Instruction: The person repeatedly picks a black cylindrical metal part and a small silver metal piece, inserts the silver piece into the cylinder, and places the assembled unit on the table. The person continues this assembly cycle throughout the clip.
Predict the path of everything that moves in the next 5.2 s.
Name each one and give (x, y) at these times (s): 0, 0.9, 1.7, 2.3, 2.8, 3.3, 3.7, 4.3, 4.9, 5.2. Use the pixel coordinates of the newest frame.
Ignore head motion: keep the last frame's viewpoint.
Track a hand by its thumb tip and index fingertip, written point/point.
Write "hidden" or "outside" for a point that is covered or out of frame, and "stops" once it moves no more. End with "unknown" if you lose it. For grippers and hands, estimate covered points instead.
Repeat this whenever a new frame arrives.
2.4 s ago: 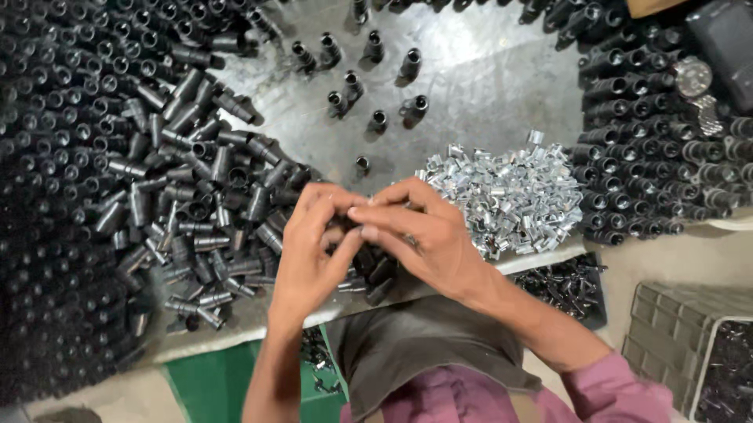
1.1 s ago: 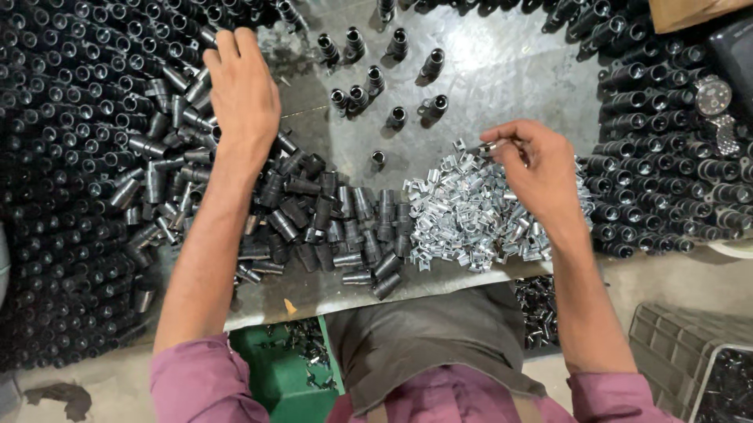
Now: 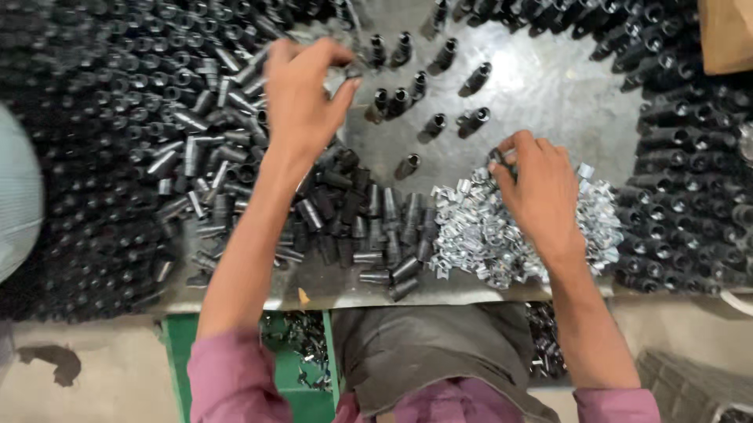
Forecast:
black cylinder: hidden (405, 190) (383, 138) (386, 145) stops
black cylinder: hidden hidden hidden (358, 169) (368, 239) (353, 118) stops
black cylinder: hidden hidden hidden hidden hidden hidden (304, 132) (402, 215) (335, 64) (338, 66)
small silver clip: (499, 157) (440, 186) hidden hidden hidden hidden hidden hidden hidden hidden
small silver clip: hidden hidden (483, 172) (428, 194) hidden hidden hidden hidden hidden hidden
left hand: (368, 90)/(359, 63) (405, 204)/(408, 177) (388, 151)/(382, 125) (363, 175)/(353, 154) (383, 248)/(384, 220) (345, 131)/(340, 96) (327, 139)/(315, 114) (404, 225)/(411, 193) (345, 74)/(336, 38) (300, 84)/(299, 50)
right hand: (493, 167)/(503, 149) (448, 185)/(446, 171) (486, 174)/(489, 162) (441, 193)/(434, 180) (397, 243)/(389, 223) (489, 176)/(489, 162) (507, 190)/(502, 175) (426, 221)/(419, 206) (508, 167)/(512, 152) (511, 176)/(512, 161)

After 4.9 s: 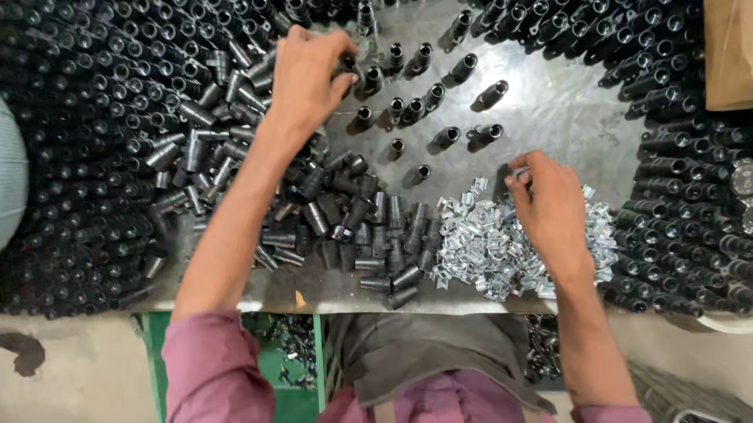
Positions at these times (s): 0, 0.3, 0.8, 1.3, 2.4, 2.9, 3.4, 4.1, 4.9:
black cylinder: hidden hidden (414, 195) (325, 177) (361, 97) stops
black cylinder: hidden hidden hidden hidden (412, 206) (404, 223) (387, 134) (367, 20) (367, 20)
black cylinder: hidden hidden hidden hidden hidden hidden hidden (302, 43) (413, 214)
small silver clip: (514, 176) (518, 184) (424, 207) hidden hidden hidden hidden hidden hidden
small silver clip: hidden hidden hidden (481, 187) (428, 202) hidden hidden hidden hidden
left hand: (358, 76)/(352, 39) (308, 81)/(311, 47) (401, 216)/(410, 189) (344, 181)/(335, 158) (414, 220)/(420, 192) (405, 230)/(403, 205) unknown
right hand: (511, 180)/(516, 166) (514, 190)/(515, 175) (436, 211)/(430, 197) (475, 195)/(484, 181) (440, 207)/(435, 191) (454, 237)/(452, 214) (505, 198)/(509, 187) (509, 189)/(512, 177) (441, 223)/(430, 206)

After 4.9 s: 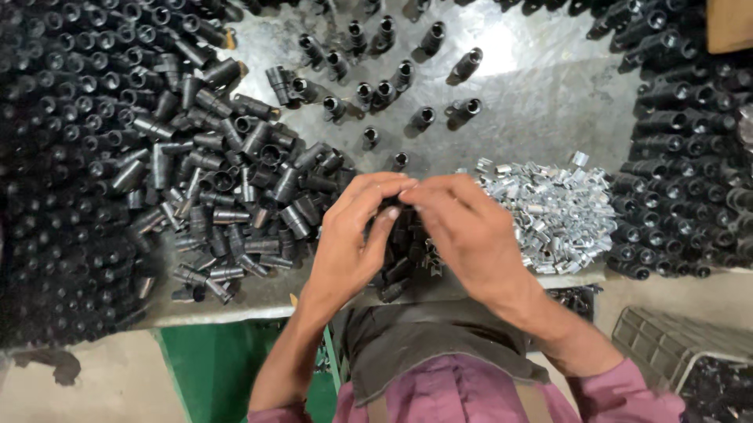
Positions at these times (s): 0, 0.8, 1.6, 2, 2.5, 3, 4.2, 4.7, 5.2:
black cylinder: (392, 204) (285, 27) (285, 27) (285, 27) (285, 27) (285, 27) hidden hidden hidden
black cylinder: hidden hidden (388, 194) (418, 233) (435, 233) (453, 223) hidden hidden hidden
bunch of black cylinders: (414, 68) (414, 68) (414, 68) (414, 68) (414, 68) (414, 68) (380, 40) (354, 16) outside
left hand: (393, 210)/(407, 181) (268, 50)/(255, 21) (389, 201)/(382, 176) (425, 237)/(410, 215) (449, 236)/(429, 224) (452, 232)/(425, 197) (388, 51)/(266, 3) unknown
right hand: (425, 209)/(410, 193) (490, 159)/(476, 150) (414, 191)/(406, 178) (432, 236)/(431, 207) (453, 241)/(450, 219) (450, 239)/(457, 205) (364, 66)/outside unknown

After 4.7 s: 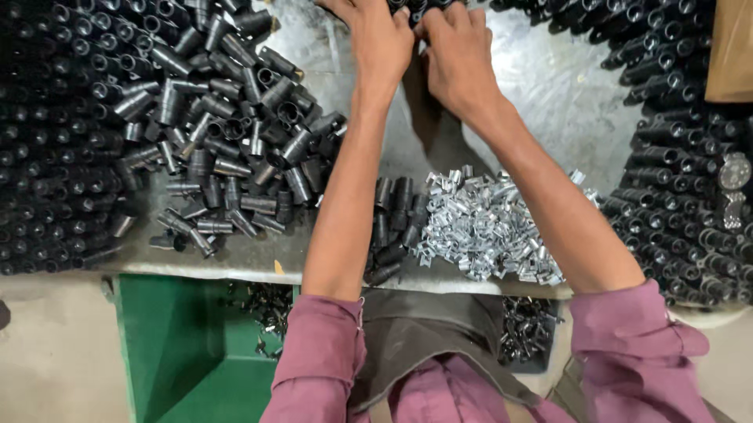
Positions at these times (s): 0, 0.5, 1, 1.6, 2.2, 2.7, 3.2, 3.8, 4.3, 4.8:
bunch of black cylinders: (397, 2) outside outside outside outside outside outside hidden hidden hidden
black cylinder: hidden hidden hidden hidden (271, 50) (377, 110) (410, 177) (485, 77) (475, 68) (475, 68)
black cylinder: hidden hidden hidden (452, 142) (452, 142) (452, 142) (452, 142) (452, 142) (455, 161) (424, 205)
small silver clip: hidden hidden hidden (493, 166) (463, 156) (432, 146) (424, 165) hidden hidden hidden

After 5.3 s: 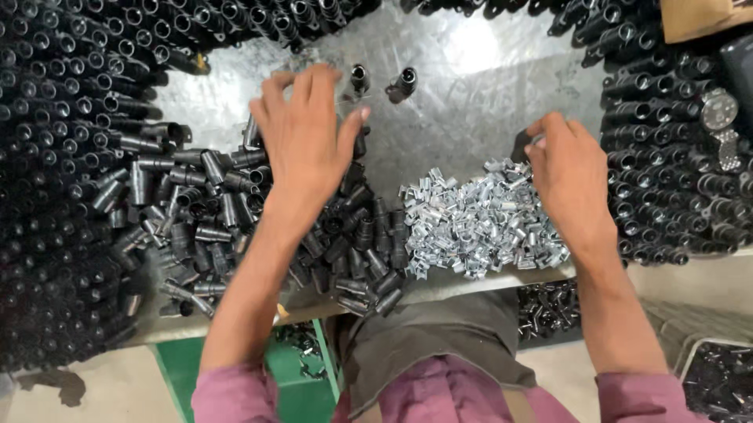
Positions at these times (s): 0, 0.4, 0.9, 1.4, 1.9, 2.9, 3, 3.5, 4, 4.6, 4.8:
black cylinder: hidden (397, 179) (401, 196) (432, 48) stops
black cylinder: hidden hidden hidden hidden (315, 143) (325, 96) stops
black cylinder: hidden hidden hidden hidden hidden hidden hidden (363, 181) (389, 215) (378, 27) (380, 37)
left hand: (363, 119)/(340, 87) (389, 193)/(387, 156) (409, 207)/(409, 178) (443, 49)/(438, 11) (340, 142)/(332, 124) (342, 95)/(324, 69) (333, 100)/(312, 73) (375, 193)/(365, 168) (400, 222)/(396, 194) (392, 37)/outside (307, 114)/(277, 67)
right hand: (529, 147)/(533, 131) (461, 170)/(455, 152) (427, 199)/(421, 180) (497, 158)/(501, 150) (498, 160)/(487, 147) (480, 161)/(479, 152) (464, 172)/(473, 158) (446, 160)/(446, 145) (418, 219)/(408, 201) (485, 156)/(483, 144) (497, 152)/(499, 143)

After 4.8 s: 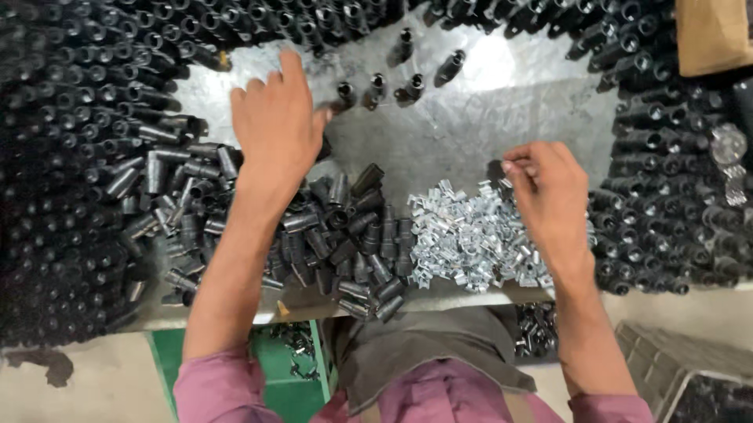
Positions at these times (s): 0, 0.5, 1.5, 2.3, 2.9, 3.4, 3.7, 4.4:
black cylinder: hidden (422, 198) (414, 147) stops
black cylinder: hidden hidden hidden (387, 202) (381, 149) stops
black cylinder: (320, 153) (320, 153) (320, 153) (320, 153) (318, 160) (354, 179) (385, 210) (359, 221)
small silver clip: hidden hidden hidden hidden (471, 181) (411, 200) (400, 207) hidden
left hand: (324, 116)/(299, 68) (409, 218)/(418, 182) (379, 184)/(368, 155) (404, 200)/(397, 177) (335, 169)/(322, 152) (364, 180)/(356, 163) (379, 190)/(402, 199) (356, 228)/(345, 209)
right hand: (509, 167)/(512, 159) (451, 195)/(444, 183) (488, 159)/(496, 151) (473, 202)/(472, 172) (477, 177)/(474, 166) (422, 212)/(416, 201) (413, 214)/(407, 208) (421, 237)/(415, 209)

